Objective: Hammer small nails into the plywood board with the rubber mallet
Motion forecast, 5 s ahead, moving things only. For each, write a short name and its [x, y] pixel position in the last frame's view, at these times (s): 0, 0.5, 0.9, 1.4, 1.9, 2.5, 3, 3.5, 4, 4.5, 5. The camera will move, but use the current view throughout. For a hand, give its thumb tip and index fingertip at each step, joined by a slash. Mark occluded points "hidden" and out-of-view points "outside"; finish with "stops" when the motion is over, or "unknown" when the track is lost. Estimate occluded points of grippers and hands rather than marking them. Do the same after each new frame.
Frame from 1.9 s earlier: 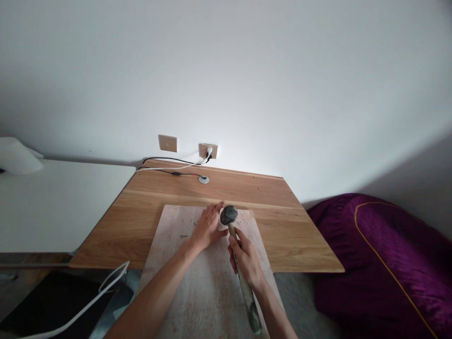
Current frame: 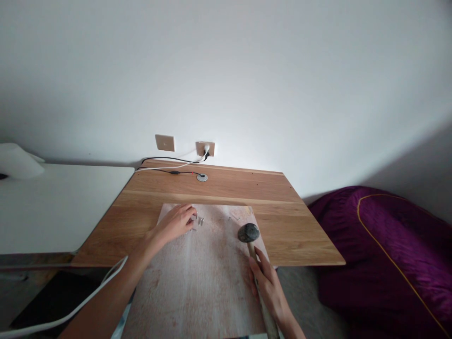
rubber mallet: [256, 266] [255, 266] [255, 266] [255, 267] [255, 266] [255, 267] [255, 267] [256, 267] [244, 256] [231, 244] [232, 242]
small metal nail: hidden hidden [208, 226] [208, 221] [209, 216] [210, 216] [213, 217] [214, 217] [212, 214] stops
left hand: [190, 220]/[193, 221] [198, 221]/[203, 221] [202, 229]/[210, 229] [201, 240]/[216, 239] [210, 217]/[214, 215] [206, 218]/[214, 218] [211, 219]/[217, 219] [212, 218]/[217, 218] [208, 219]/[216, 212] [213, 219]/[216, 207] [215, 221]/[216, 207]

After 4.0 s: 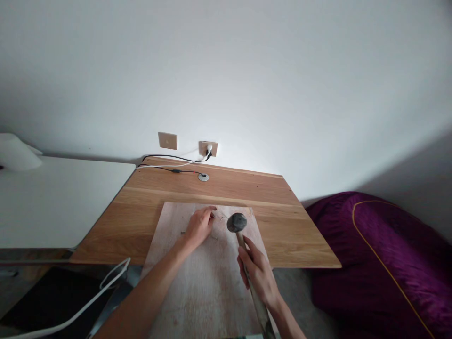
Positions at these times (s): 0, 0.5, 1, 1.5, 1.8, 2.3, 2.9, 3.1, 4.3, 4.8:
rubber mallet: [246, 257] [233, 244] [234, 243] [236, 241] [231, 241] [235, 241] [233, 241] [234, 240] [231, 241] [227, 241]
right hand: [237, 247]/[235, 242] [223, 231]/[222, 229] [225, 230]/[224, 228] [227, 229]/[227, 228] [222, 228]/[219, 226] [225, 228]/[224, 226] [224, 228]/[223, 226] [225, 228]/[224, 225] [223, 228]/[221, 226] [218, 229]/[217, 227]

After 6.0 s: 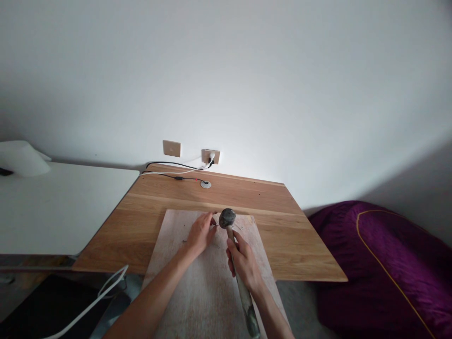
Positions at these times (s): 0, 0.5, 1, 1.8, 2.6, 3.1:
rubber mallet: [234, 251] [233, 252] [257, 277] stops
left hand: [214, 226]/[219, 215] [217, 229]/[217, 209] [206, 223]/[212, 217] [188, 233]/[194, 234] [181, 241]/[188, 241] [186, 236]/[195, 233]
right hand: [226, 237]/[224, 235] [224, 238]/[222, 236] [251, 269]/[247, 260] stops

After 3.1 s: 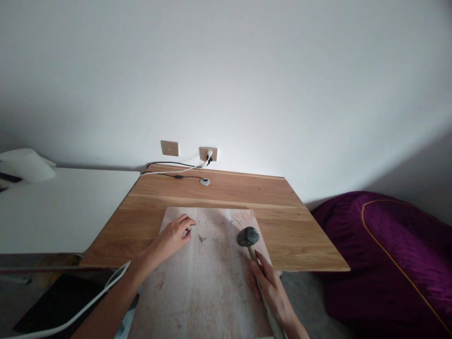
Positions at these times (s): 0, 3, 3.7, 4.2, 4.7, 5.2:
rubber mallet: [256, 269] [257, 268] [257, 269] [245, 261] [233, 253] [220, 245]
small metal nail: [191, 230] [196, 227] [203, 218] [205, 219] [206, 220] [202, 219]
left hand: [186, 231]/[195, 228] [194, 227]/[197, 230] [202, 221]/[207, 218] [204, 220]/[208, 219] [205, 222]/[209, 220] [202, 223]/[209, 213]

